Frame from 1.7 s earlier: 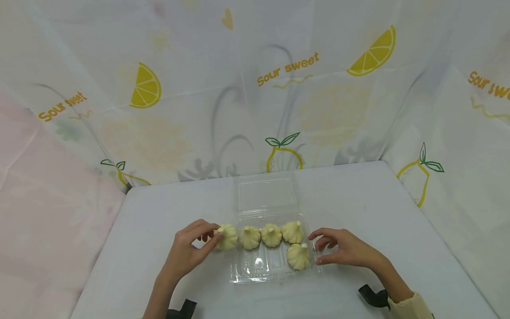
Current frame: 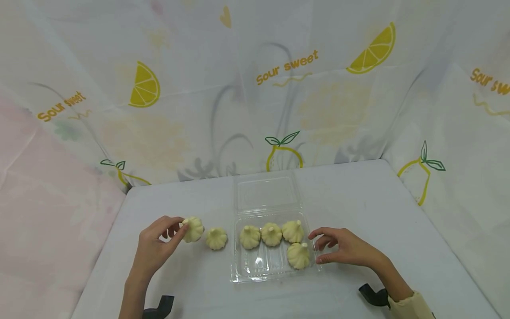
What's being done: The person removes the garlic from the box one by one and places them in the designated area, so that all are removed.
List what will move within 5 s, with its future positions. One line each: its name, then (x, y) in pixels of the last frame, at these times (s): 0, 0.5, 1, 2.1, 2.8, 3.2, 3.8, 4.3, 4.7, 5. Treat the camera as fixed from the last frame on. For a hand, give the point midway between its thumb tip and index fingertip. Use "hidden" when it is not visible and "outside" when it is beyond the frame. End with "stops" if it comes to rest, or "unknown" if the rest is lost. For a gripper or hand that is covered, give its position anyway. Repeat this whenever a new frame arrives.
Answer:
white garlic bulb: (193, 229) (190, 234) (191, 238) stops
left hand: (179, 228) (179, 231) (181, 233) (186, 235) (187, 236) (187, 235) (192, 235) (205, 236) (221, 238) (229, 239)

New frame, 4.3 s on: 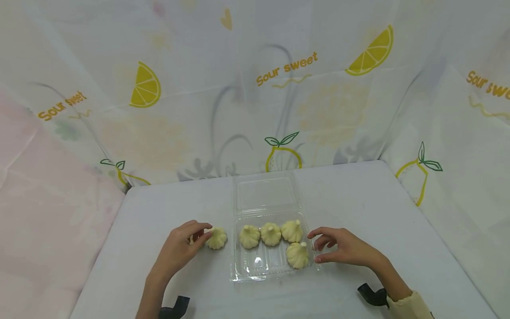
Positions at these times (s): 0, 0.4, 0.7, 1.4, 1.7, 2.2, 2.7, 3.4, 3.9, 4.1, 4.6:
left hand: (205, 235) (221, 238) (229, 238) (243, 241) (249, 243) (258, 244) (267, 244) (279, 244) (287, 246) (290, 247) (295, 250)

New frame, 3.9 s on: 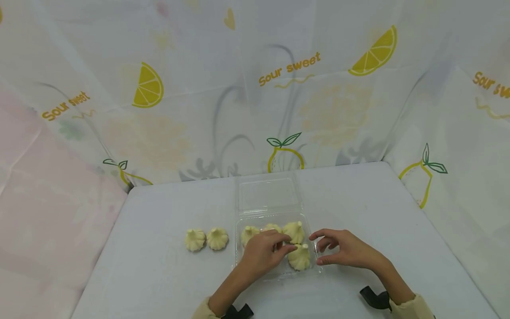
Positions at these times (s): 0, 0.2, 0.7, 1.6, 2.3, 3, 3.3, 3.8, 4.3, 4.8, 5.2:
white garlic bulb: (300, 257) (300, 257) (300, 257) (301, 259) (301, 259) (297, 257) (292, 252) (277, 240) (268, 236) (247, 224) (233, 220)
left hand: (288, 248) (291, 249) (297, 252) (301, 253) (301, 254) (295, 249) (287, 244) (271, 231) (259, 226) (237, 217) (221, 214)

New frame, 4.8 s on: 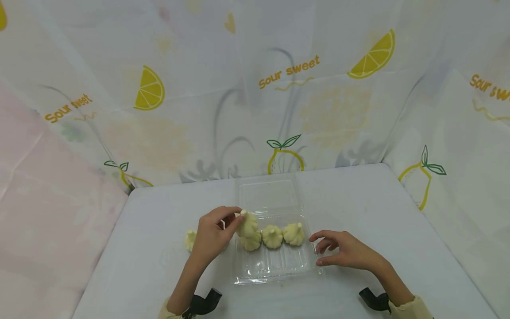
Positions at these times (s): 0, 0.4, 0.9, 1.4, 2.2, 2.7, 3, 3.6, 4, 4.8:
white garlic bulb: (247, 225) (233, 221) (214, 219) (200, 218) (179, 222) (173, 230) (173, 238) (174, 241) stops
left hand: (237, 218) (222, 215) (200, 212) (184, 211) (164, 215) (159, 223) (162, 229) (162, 234) (163, 236) (167, 235)

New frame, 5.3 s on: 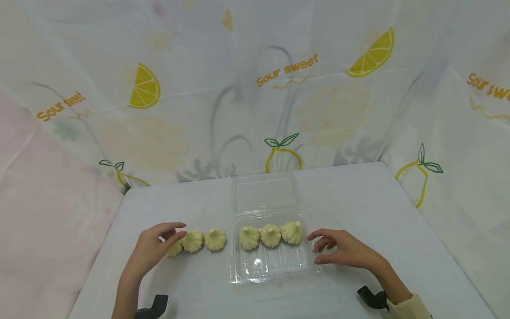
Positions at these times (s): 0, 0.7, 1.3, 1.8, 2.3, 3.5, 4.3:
left hand: (179, 232) (193, 229) (205, 228) (216, 229) (226, 229) (239, 231) (242, 236)

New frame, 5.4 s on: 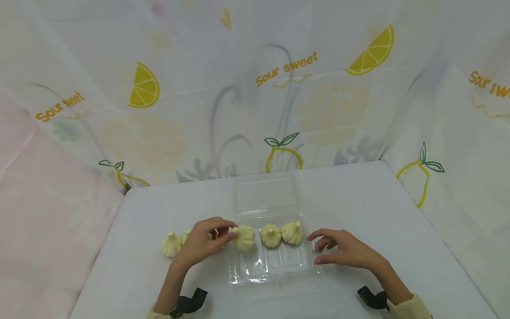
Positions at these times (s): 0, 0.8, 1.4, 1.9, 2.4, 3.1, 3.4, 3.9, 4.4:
white garlic bulb: (244, 237) (220, 243) (216, 254) (216, 259) (217, 262) stops
left hand: (229, 235) (204, 240) (199, 250) (201, 254) (205, 256) (212, 251) (222, 246) (237, 236) (250, 233)

